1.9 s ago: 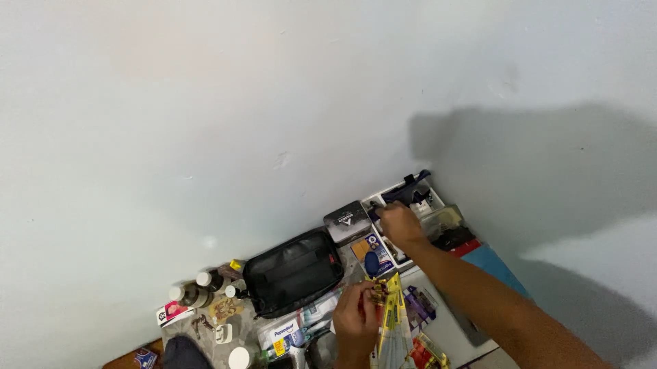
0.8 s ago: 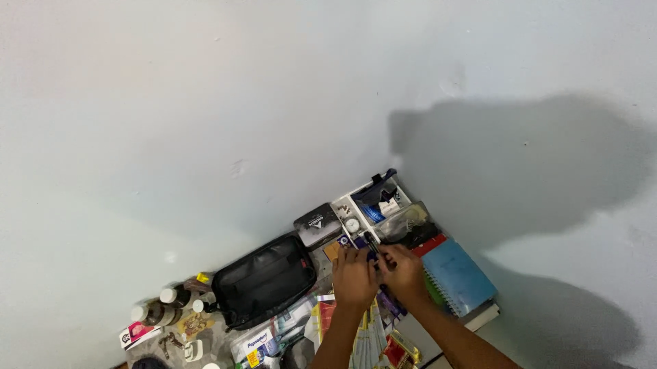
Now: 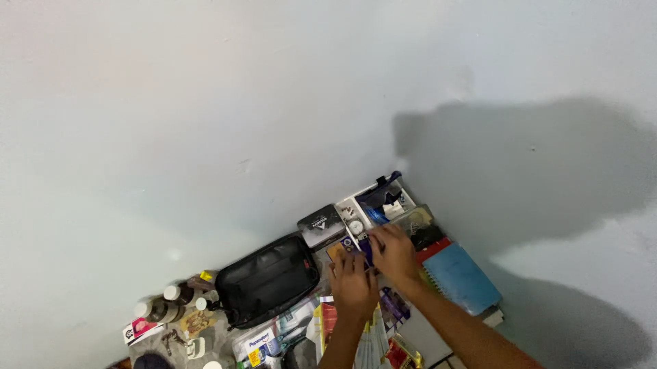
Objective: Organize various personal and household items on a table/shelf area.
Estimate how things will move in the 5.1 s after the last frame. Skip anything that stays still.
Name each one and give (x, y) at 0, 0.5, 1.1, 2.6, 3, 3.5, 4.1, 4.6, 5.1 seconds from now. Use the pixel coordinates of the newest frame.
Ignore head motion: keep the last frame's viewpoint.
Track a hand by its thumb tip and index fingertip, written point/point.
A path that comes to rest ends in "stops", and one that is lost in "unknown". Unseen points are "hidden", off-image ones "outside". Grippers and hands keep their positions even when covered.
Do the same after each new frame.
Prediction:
dark blue lighter: (366, 249) (370, 249) (375, 248) (377, 249) (373, 242) (375, 219) hidden hidden hidden
left hand: (372, 271)/(361, 258) (370, 285)/(365, 268) (385, 270)/(375, 252) (382, 271)/(372, 249) (378, 259)/(363, 225) (360, 233)/(354, 221) (354, 235)/(351, 215) (359, 236)/(349, 214) (345, 261)/(333, 246)
right hand: (373, 239)/(373, 232) (361, 225)/(349, 214) (377, 239)/(374, 237) (385, 241)/(389, 234) (383, 252)/(387, 239) (380, 231)/(377, 204) (363, 224)/(358, 210) (364, 231)/(359, 209) (410, 235)/(413, 223)

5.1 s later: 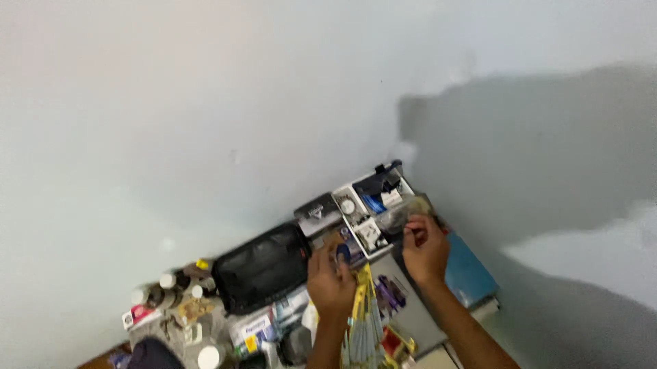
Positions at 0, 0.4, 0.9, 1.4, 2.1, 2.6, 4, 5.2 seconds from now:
small blue-capped container: (343, 252) (343, 252) (343, 259) (350, 256) (348, 258) (378, 226) (338, 250) (340, 241)
left hand: (340, 259)/(328, 244) (339, 318)/(330, 303) (331, 324)/(317, 303) (322, 322)/(314, 301) (328, 321)/(323, 307) (324, 332)/(320, 315) (320, 335)/(314, 323) (328, 354)/(306, 333)
right hand: (405, 231)/(409, 219) (385, 274)/(385, 266) (335, 267)/(350, 258) (345, 267)/(358, 253) (343, 269)/(355, 253) (373, 234)/(382, 220) (346, 259)/(334, 242) (388, 292)/(393, 280)

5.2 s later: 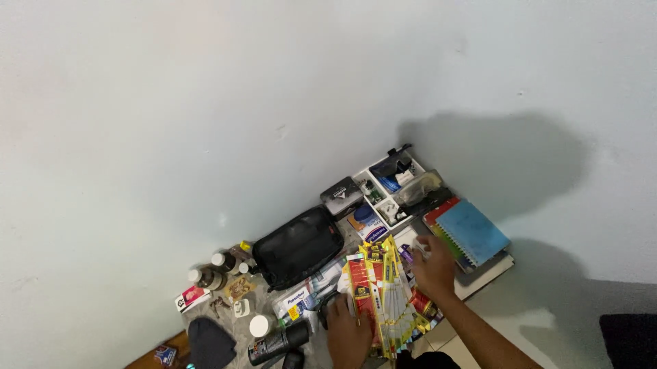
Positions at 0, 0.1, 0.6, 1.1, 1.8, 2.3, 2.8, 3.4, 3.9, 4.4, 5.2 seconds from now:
stack of long yellow and red packets: (380, 297) (380, 297) (385, 295) (388, 290) (389, 286) (389, 286) (389, 286) (389, 286) (391, 289) (408, 268) (421, 276)
purple packets: (408, 256) (408, 256) (408, 256) (408, 256) (408, 256) (408, 256) (408, 256) (408, 256) (408, 256) (393, 257) (375, 258)
left hand: (364, 309)/(342, 293) (363, 311)/(341, 296) (373, 305)/(347, 289) (382, 299)/(365, 283) (374, 305)/(358, 289) (372, 298)/(356, 284) (378, 291)/(360, 277) (381, 293)/(369, 283) (367, 289)/(363, 287) (360, 282)/(352, 275) (372, 272)/(371, 268)
right hand: (416, 251)/(420, 240) (410, 244)/(413, 233) (411, 263)/(422, 264) (401, 278)/(413, 270) (388, 186)/(372, 174) (391, 193)/(385, 186) (399, 193)/(386, 181) (387, 278)/(403, 266) (386, 282)/(393, 269) (418, 258)/(408, 253) (431, 263)/(416, 258)

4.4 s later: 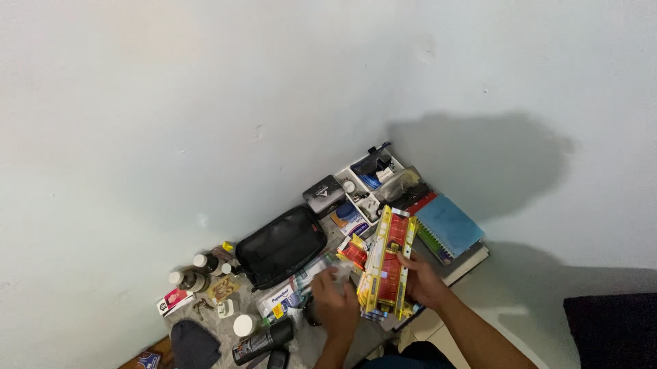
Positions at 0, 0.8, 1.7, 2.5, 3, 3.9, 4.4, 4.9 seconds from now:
stack of long yellow and red packets: (388, 262) (400, 269) (393, 268) (421, 265) (386, 272) (383, 284) (413, 283) (398, 280)
single yellow and red packet: (356, 253) (356, 253) (356, 253) (356, 253) (377, 286) (377, 290) hidden hidden
purple packets: (380, 251) (356, 255) (357, 266) (353, 256) (342, 259) (345, 262) (337, 260) (366, 263)
white paper slip: (342, 272) (331, 271) (326, 272) stops
left hand: (341, 278)/(333, 272) (355, 269)/(354, 265) (351, 267)/(358, 275) (353, 281)/(355, 280) (360, 298)/(365, 299) (355, 286)/(361, 289) (332, 279)/(338, 280) (363, 291)/(370, 303)
right hand: (397, 252)/(389, 248) (409, 255)/(396, 252) (398, 250)/(391, 249) (432, 245)/(420, 246) (381, 256)/(387, 247) (372, 285)/(382, 261) (401, 274)/(406, 273) (391, 264)/(387, 268)

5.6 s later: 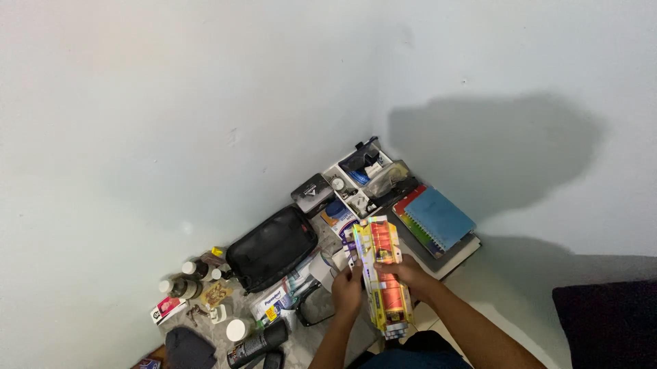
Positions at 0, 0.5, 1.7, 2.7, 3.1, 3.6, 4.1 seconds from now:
stack of long yellow and red packets: (384, 277) (373, 268) (370, 259) (372, 258) (378, 260) (390, 246) (388, 230)
left hand: (359, 263)/(363, 269) (362, 257)/(361, 249) (348, 236)/(340, 235) (344, 233)/(350, 237) (346, 235)/(357, 240) (340, 260)/(334, 257) (377, 296)/(378, 305)
right hand: (375, 266)/(375, 266) (365, 261)/(372, 237) (383, 280)/(391, 259) (386, 279)/(395, 258) (390, 282)/(400, 267) (399, 273)/(413, 250) (392, 256)/(408, 237)

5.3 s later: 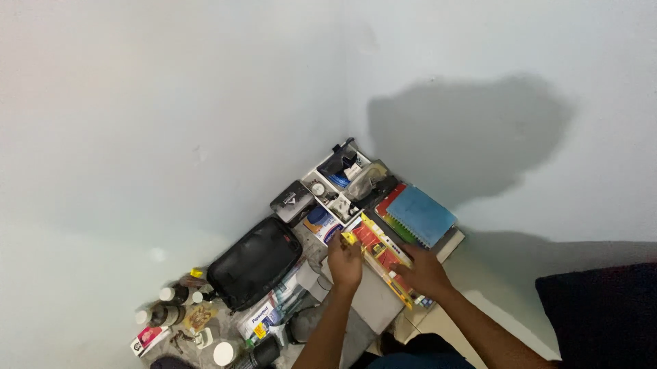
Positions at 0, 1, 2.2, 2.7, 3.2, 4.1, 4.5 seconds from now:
stack of long yellow and red packets: (386, 259) (387, 259) (399, 263) stops
white paper slip: (312, 280) (312, 280) (312, 280) (306, 290) (288, 332) (289, 352) (309, 354)
left hand: (357, 243)/(339, 233) (363, 251)/(373, 265) (319, 308)/(327, 302) (295, 321)/(301, 314) (303, 319)/(274, 301) (298, 334)/(300, 322) (318, 339)/(324, 330)
right hand: (388, 267)/(396, 246) (375, 274)/(387, 233) (328, 299)/(330, 289) (327, 284)/(329, 281) (318, 320)/(318, 320) (329, 301)/(334, 288) (323, 293)/(328, 292)

